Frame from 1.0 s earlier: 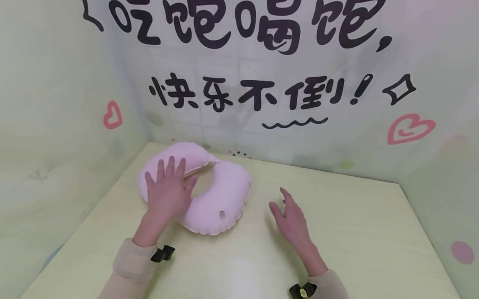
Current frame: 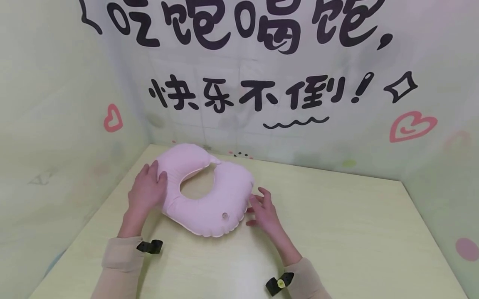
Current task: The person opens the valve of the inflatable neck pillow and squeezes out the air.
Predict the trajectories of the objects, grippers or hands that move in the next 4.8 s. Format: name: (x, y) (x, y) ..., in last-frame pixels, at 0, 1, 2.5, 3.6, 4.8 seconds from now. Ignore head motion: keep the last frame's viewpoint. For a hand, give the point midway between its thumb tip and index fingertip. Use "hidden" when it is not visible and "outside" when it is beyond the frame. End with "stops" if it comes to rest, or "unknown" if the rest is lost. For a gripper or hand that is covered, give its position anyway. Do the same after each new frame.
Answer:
pink inflatable neck pillow: (192, 203) (207, 203) (251, 210) (266, 217) (273, 214)
left hand: (153, 166) (163, 168) (203, 187) (216, 201) (238, 203)
right hand: (247, 191) (252, 191) (298, 192) (314, 196) (329, 215)

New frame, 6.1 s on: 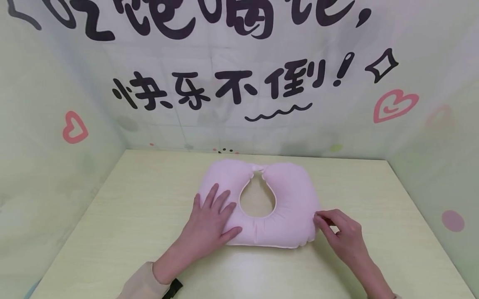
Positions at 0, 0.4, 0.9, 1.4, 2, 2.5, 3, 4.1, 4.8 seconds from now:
left hand: (231, 217) (230, 217) (230, 217) (230, 218) (229, 204) (232, 175) (236, 169) unknown
right hand: (309, 217) (310, 216) (312, 214) (313, 212) (309, 191) (280, 176) (268, 175) stops

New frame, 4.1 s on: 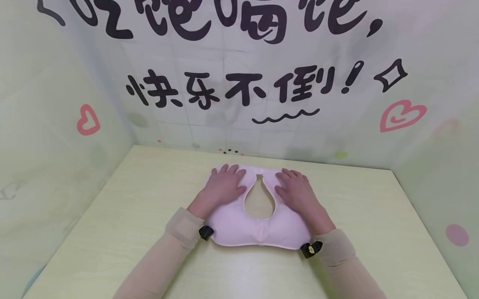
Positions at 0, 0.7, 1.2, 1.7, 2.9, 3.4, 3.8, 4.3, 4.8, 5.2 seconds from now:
right hand: (271, 180) (271, 180) (271, 182) (271, 184) (273, 184) (272, 190) stops

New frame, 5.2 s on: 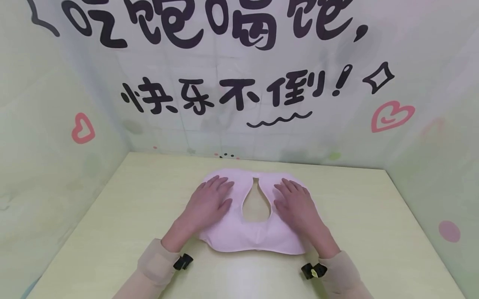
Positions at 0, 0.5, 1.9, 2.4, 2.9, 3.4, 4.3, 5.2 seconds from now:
left hand: (225, 192) (228, 203) (229, 209) (226, 213) (226, 213) (225, 214) (227, 218) (230, 218)
right hand: (269, 194) (268, 200) (268, 204) (272, 209) (271, 211) (271, 211) (275, 217) (278, 220)

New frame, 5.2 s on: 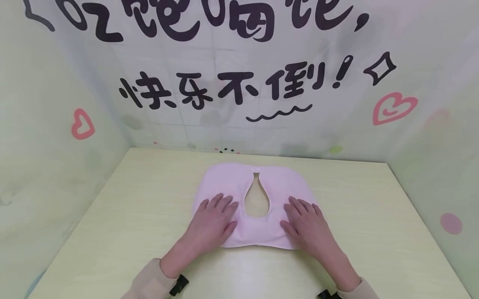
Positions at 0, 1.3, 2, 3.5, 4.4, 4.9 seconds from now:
left hand: (229, 213) (231, 226) (227, 224) (220, 195) (237, 175) (238, 177)
right hand: (277, 214) (278, 222) (278, 222) (274, 200) (262, 179) (261, 182)

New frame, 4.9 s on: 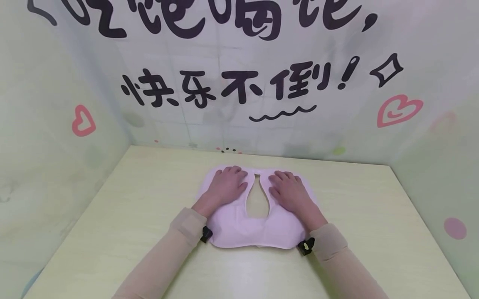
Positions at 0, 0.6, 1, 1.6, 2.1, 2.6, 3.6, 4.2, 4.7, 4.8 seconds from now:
left hand: (240, 178) (239, 180) (237, 180) (237, 189) (236, 190) (235, 190) (230, 199) (230, 199) (226, 199) (226, 202)
right hand: (263, 182) (263, 184) (264, 183) (266, 189) (267, 191) (268, 188) (271, 200) stops

